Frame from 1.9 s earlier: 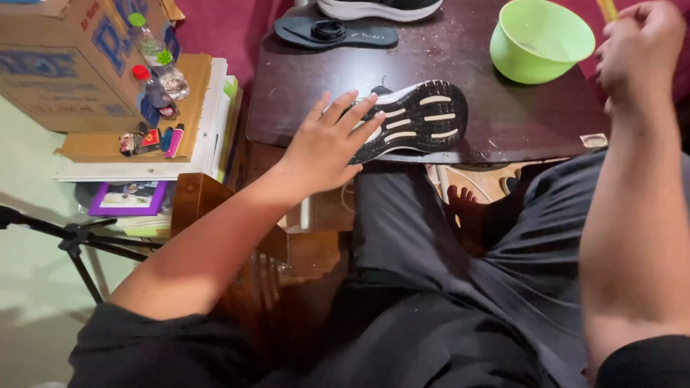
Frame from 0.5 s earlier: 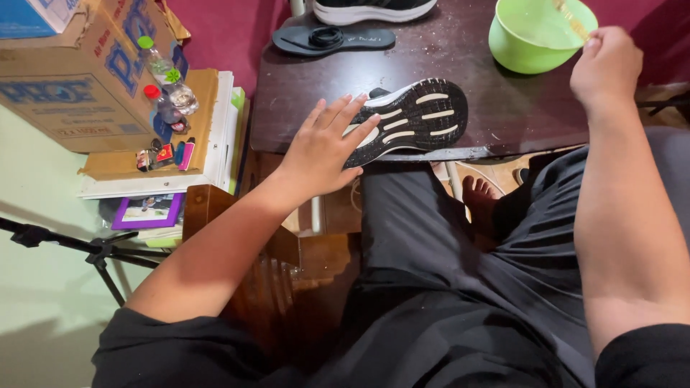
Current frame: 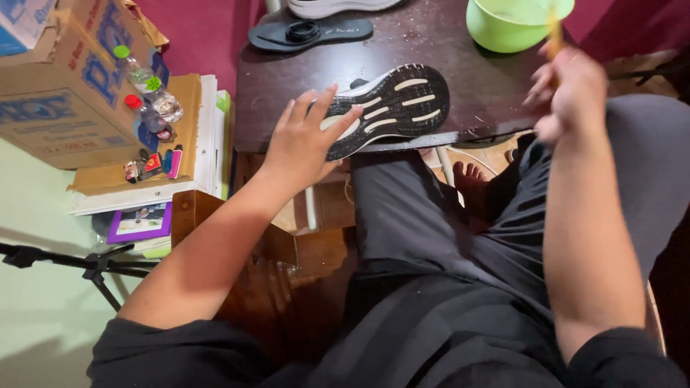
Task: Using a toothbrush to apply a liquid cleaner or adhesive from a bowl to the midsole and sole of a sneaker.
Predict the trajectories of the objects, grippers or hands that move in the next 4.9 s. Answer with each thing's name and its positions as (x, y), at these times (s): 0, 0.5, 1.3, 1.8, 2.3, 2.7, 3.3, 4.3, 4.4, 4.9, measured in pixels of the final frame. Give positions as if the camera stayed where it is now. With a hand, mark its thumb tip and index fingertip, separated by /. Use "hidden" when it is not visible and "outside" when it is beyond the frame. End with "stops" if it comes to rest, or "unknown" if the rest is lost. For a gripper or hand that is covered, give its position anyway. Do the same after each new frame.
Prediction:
black sneaker with white midsole: (383, 110) (390, 115) (390, 114) (391, 116) (393, 115) stops
yellow toothbrush: (554, 34) (447, 135) (447, 135) (431, 143) (430, 146) (451, 132) (454, 123) (457, 120) (423, 138) (420, 123)
left hand: (336, 164)/(358, 109) (345, 167)/(362, 112) (344, 169)/(361, 113) (344, 169)/(367, 117) (345, 168)/(369, 121) (346, 167)/(370, 125) (348, 167)/(379, 134) (343, 164)/(372, 126) stops
right hand: (564, 51)/(545, 52) (464, 170)/(455, 176) (463, 173)/(452, 176) (452, 178)/(446, 188) (455, 178)/(448, 191) (462, 173)/(453, 184) (465, 164)/(456, 175) (470, 160)/(455, 170) (447, 174)/(441, 186) (449, 157)/(442, 165)

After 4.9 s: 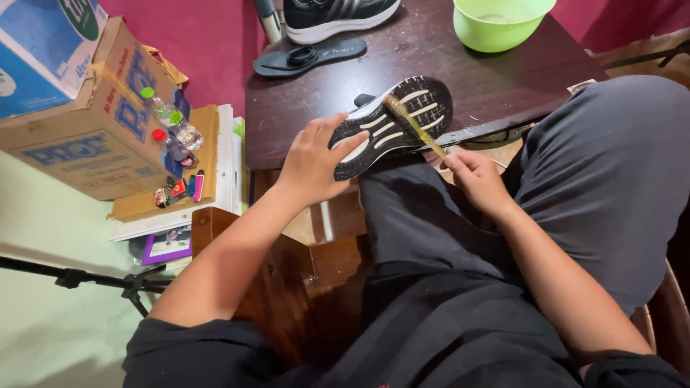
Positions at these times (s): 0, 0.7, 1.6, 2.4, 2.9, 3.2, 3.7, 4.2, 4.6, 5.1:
yellow toothbrush: (416, 128) (434, 114) (424, 125) (432, 120) (441, 113) (444, 110) (449, 125) (441, 128) (447, 125) (451, 124)
right hand: (448, 158)/(442, 167) (460, 152)/(452, 159) (454, 159)/(446, 168) (460, 154)/(449, 160) (464, 152)/(453, 160) (464, 150)/(452, 161) (466, 164)/(459, 177) (461, 168)/(453, 182) (468, 159)/(459, 171) (469, 159)/(460, 172)

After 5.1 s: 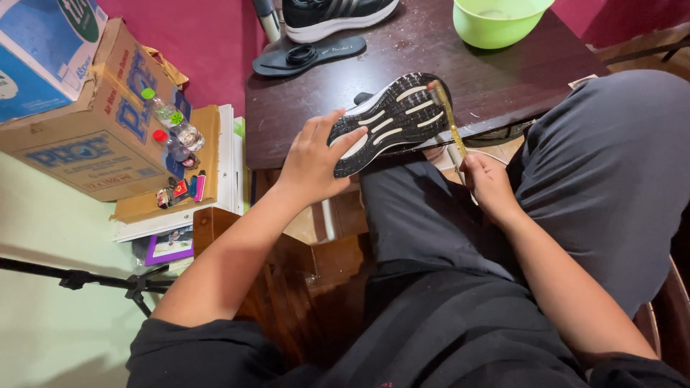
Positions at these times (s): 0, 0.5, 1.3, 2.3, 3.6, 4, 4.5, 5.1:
yellow toothbrush: (451, 121) (450, 124) (435, 137) (432, 140) (456, 138) (448, 146) (459, 126) (451, 127)
right hand: (469, 156)/(461, 169) (468, 160)/(462, 173) (461, 171)/(455, 184) (457, 174)/(453, 182) (471, 178)/(465, 192) (466, 178)/(462, 191) (476, 163)/(469, 177) (469, 167)/(464, 181)

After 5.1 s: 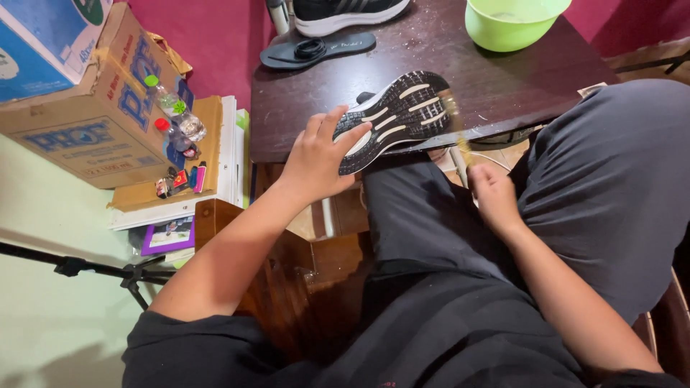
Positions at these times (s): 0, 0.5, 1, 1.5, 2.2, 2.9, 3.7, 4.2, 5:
yellow toothbrush: (458, 129) (442, 119) (451, 113) (447, 110) (416, 125) (424, 118) (452, 121) (456, 111) (443, 131)
left hand: (344, 175)/(367, 125) (346, 174)/(365, 126) (346, 174)/(367, 126) (346, 175)/(367, 125) (347, 175)/(368, 126) (348, 175)/(367, 128) (349, 174)/(369, 126) (349, 174)/(369, 126) (356, 169)/(345, 96)
right hand: (474, 170)/(469, 184) (463, 157)/(457, 169) (468, 155)/(460, 166) (467, 151)/(459, 161) (449, 155)/(442, 163) (453, 154)/(448, 166) (471, 158)/(464, 171) (473, 148)/(466, 160) (463, 168)/(460, 180)

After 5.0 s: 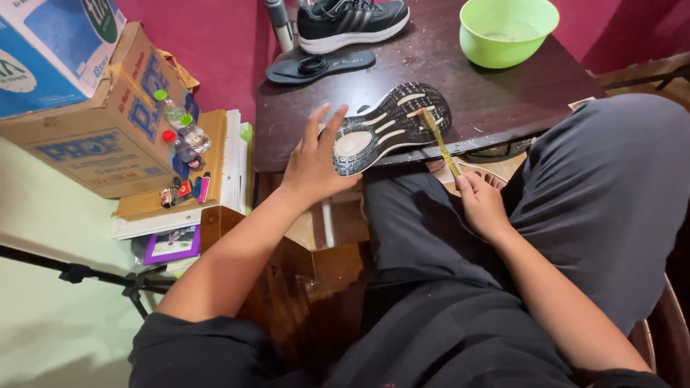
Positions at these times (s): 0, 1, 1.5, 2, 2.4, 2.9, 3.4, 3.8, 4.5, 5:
black sneaker with white midsole: (389, 127) (392, 140) (366, 117) (346, 112) (341, 118) (328, 113) (328, 113) (328, 113) (328, 113) (368, 116)
yellow toothbrush: (440, 142) (443, 141) (513, 88) (458, 141) (458, 146) (492, 73) (526, 2) outside outside outside
left hand: (356, 177)/(346, 108) (363, 154)/(345, 140) (338, 133)/(336, 145) (302, 126)/(314, 126) (335, 150)/(329, 121) (356, 180)/(389, 147) (332, 158)/(352, 148) (322, 132)/(282, 86) (328, 155)/(266, 91) (351, 142)/(327, 104)
right hand: (460, 177)/(457, 189) (463, 174)/(461, 181) (522, 141)/(506, 149) (470, 179)/(470, 196) (461, 181)/(468, 204) outside outside/(550, 4) outside (579, 7)/(566, 11) (588, 3)/outside

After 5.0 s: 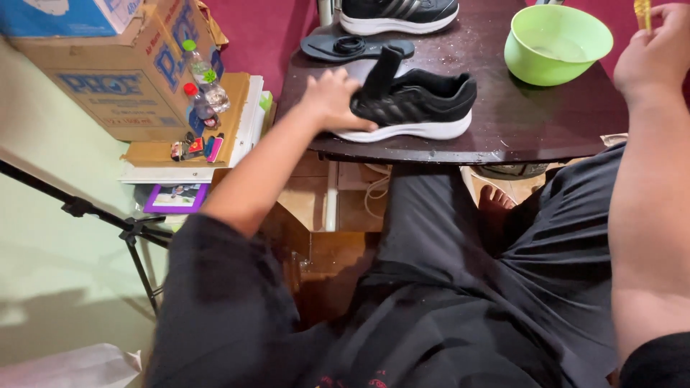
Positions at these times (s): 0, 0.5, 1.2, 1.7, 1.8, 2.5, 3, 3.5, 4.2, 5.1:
black sneaker with white midsole: (404, 106) (423, 140) (440, 149) (438, 149) (439, 148) (432, 148) (430, 149) (428, 150) (427, 151) (419, 151)
yellow toothbrush: (643, 15) (586, 50) (455, 158) (464, 153) (432, 186) (438, 189) (442, 179) (455, 171) (457, 169) (473, 158)
left hand: (377, 129)/(360, 87) (388, 200)/(372, 134) (406, 215)/(383, 160) (402, 215)/(381, 165) (401, 216)/(380, 165) (400, 212)/(377, 167) (399, 214)/(378, 166) (398, 214)/(377, 165) (396, 212)/(373, 182) (395, 214)/(372, 183)
right hand: (650, 34)/(648, 16) (586, 92)/(578, 79) (480, 203)/(471, 179) (486, 198)/(483, 185) (474, 217)/(459, 200) (474, 214)/(459, 199) (470, 209)/(459, 192) (478, 207)/(476, 208) (491, 198)/(491, 207) (517, 155)/(529, 157)

